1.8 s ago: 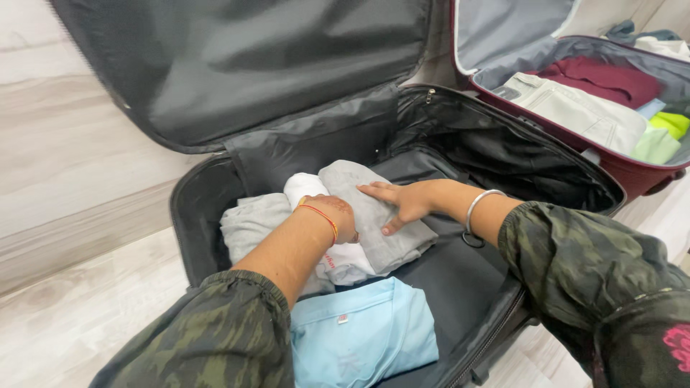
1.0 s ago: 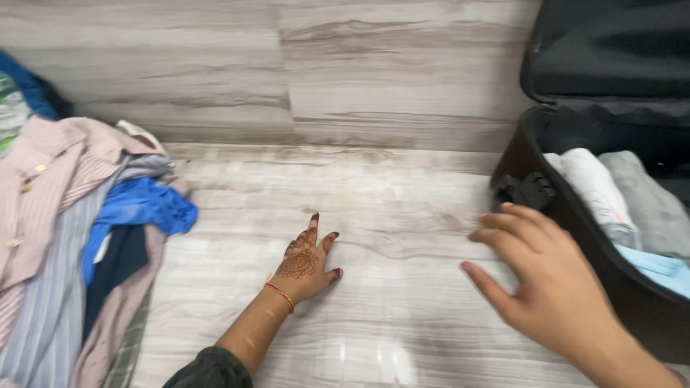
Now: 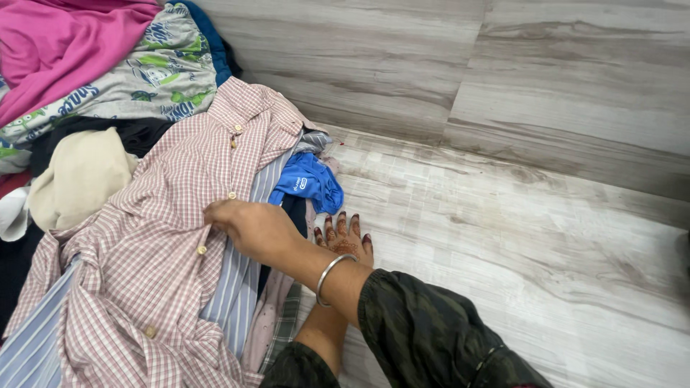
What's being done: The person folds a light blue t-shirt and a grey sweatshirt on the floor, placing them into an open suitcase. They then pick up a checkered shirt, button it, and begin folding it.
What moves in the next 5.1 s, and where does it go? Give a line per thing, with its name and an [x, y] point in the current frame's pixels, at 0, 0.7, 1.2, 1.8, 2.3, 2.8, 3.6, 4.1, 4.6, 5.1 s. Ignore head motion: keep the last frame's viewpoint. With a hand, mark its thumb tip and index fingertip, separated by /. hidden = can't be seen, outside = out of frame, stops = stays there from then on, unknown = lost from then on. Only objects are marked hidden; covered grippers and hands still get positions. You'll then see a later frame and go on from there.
pink and white checkered shirt: [167, 237] [478, 265] [526, 291] [512, 293] [583, 307] [619, 302] [539, 316] [476, 303] [490, 307] [484, 299]
left hand: [367, 238]/[353, 215] [582, 385]/[585, 354] [569, 250]/[488, 224] [545, 262]/[502, 247] [468, 258]/[473, 249] [429, 204]/[408, 165] [450, 343]/[429, 336] [552, 312]/[511, 254] [527, 286]/[496, 256] [544, 316]/[555, 268]
right hand: [216, 225]/[198, 212] [660, 230]/[626, 222] [669, 268]/[620, 256] [658, 291]/[654, 297] outside/[675, 270] outside [676, 385]/[655, 353] [622, 258]/[637, 259] [590, 254]/[583, 238] [597, 250]/[620, 252]

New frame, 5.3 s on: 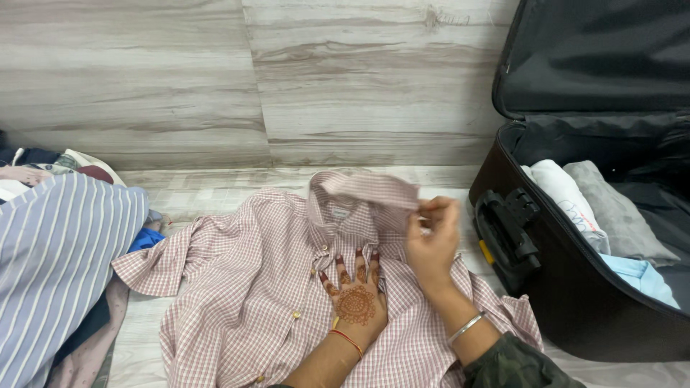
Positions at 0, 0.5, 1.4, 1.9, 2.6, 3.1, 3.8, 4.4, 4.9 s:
pink and white checkered shirt: [318, 302] [327, 302] [329, 300] [329, 298] [334, 300] [334, 305] stops
left hand: [381, 296]/[371, 252] [316, 250]/[314, 233] [338, 258]/[337, 246] [345, 252]/[339, 232] [350, 258]/[349, 234] [349, 263]/[353, 238] [344, 257]/[333, 241] [343, 256]/[330, 248] [338, 255]/[330, 248]
right hand: [409, 213]/[425, 207] [353, 263]/[366, 240] [352, 266]/[348, 245] [360, 244]/[359, 239] [374, 233]/[365, 232] [377, 225]/[369, 231] [356, 256]/[364, 231] [357, 261]/[364, 223] [352, 260]/[363, 231]

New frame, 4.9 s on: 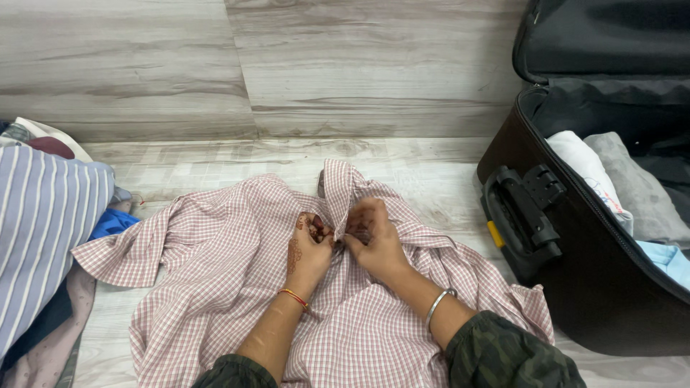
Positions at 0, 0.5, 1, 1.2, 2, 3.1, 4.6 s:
left hand: [331, 234]/[322, 226] [338, 234]/[325, 223] [371, 266]/[384, 259] [347, 246]/[354, 218] [333, 231]/[332, 223] [335, 232]/[331, 213] [332, 230]/[325, 221]
right hand: [346, 239]/[357, 208] [346, 239]/[352, 208] [352, 225]/[359, 207] [353, 229]/[369, 207] [349, 230]/[359, 203] [347, 237]/[344, 219] [345, 234]/[347, 204]

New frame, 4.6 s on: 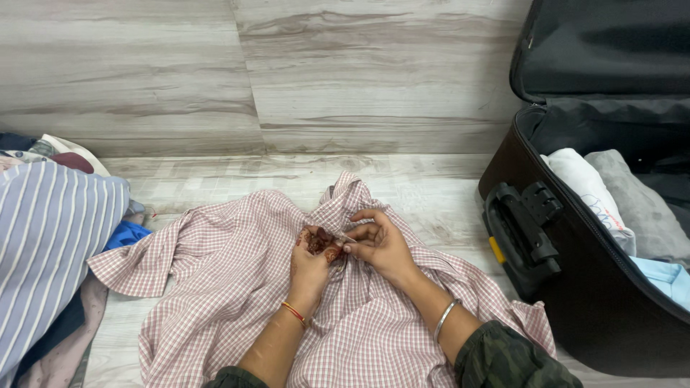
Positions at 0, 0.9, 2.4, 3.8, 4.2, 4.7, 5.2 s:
pink and white checkered shirt: [326, 300] [324, 301] [337, 299] [348, 309] [350, 298] [348, 287] [346, 287]
left hand: [336, 244]/[329, 235] [350, 256]/[360, 236] [351, 264]/[351, 220] [311, 285]/[306, 263] [298, 241]/[296, 229] [345, 252]/[340, 236] [349, 255]/[346, 244]
right hand: [349, 248]/[352, 218] [355, 253]/[362, 220] [391, 208]/[395, 200] [337, 267]/[375, 274] [355, 184]/[360, 164] [363, 242]/[366, 235] [359, 238]/[362, 231]

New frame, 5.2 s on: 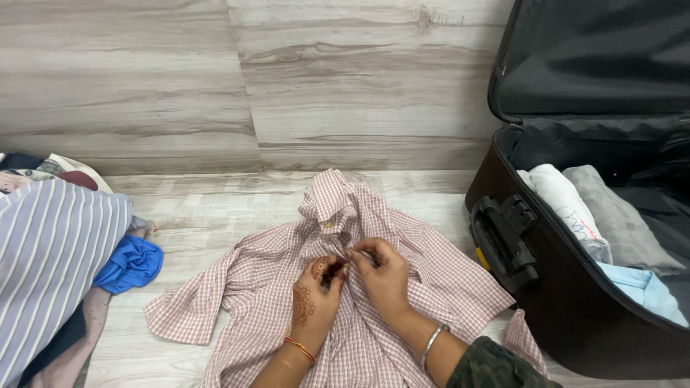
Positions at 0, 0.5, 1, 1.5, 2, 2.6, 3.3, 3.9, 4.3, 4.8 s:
left hand: [343, 270]/[340, 259] [340, 271]/[334, 254] [341, 273]/[331, 256] [340, 272]/[329, 259] [338, 273]/[324, 251] [334, 277]/[341, 252] [338, 273]/[337, 259] [276, 268]/[256, 238] [177, 268]/[183, 271] [321, 286]/[306, 234]
right hand: [352, 254]/[355, 247] [347, 265]/[342, 248] [351, 265]/[351, 243] [346, 273]/[347, 246] [347, 276]/[348, 246] [348, 277]/[357, 250] [352, 266]/[347, 263] [379, 256]/[386, 236] [469, 188]/[458, 200] [381, 232]/[402, 183]

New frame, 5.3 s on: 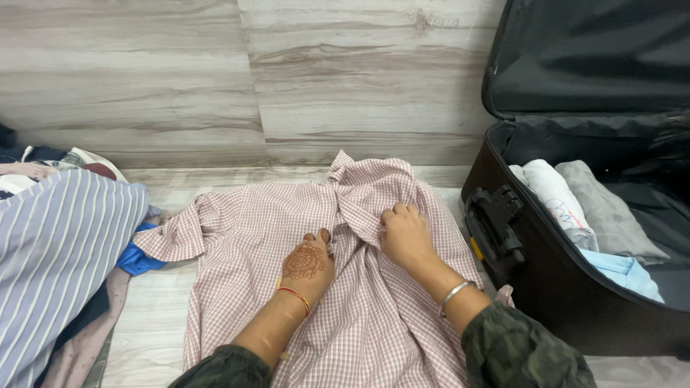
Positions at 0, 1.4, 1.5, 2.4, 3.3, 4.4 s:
left hand: [328, 252]/[324, 238] [336, 265]/[335, 258] [336, 266]/[336, 260] [334, 260]/[337, 268] [333, 263]/[332, 240] [333, 268]/[335, 259]
right hand: [382, 235]/[385, 222] [352, 262]/[351, 258] [353, 255]/[353, 250] [347, 260]/[341, 256] [343, 265]/[343, 253] [346, 263]/[343, 260]

